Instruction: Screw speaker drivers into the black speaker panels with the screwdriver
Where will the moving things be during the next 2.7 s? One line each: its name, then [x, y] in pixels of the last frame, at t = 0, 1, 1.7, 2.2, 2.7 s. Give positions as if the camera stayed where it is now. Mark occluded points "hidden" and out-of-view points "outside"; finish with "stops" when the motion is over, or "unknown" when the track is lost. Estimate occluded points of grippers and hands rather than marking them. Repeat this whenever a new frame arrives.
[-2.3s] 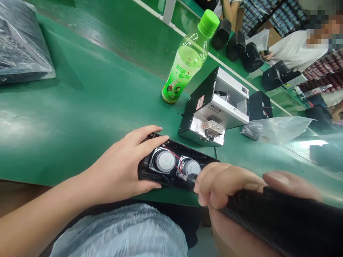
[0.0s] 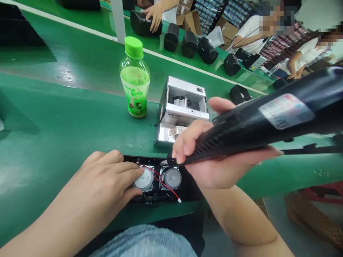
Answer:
black electric screwdriver: [260, 121] [221, 125] [194, 141] hidden [275, 86]

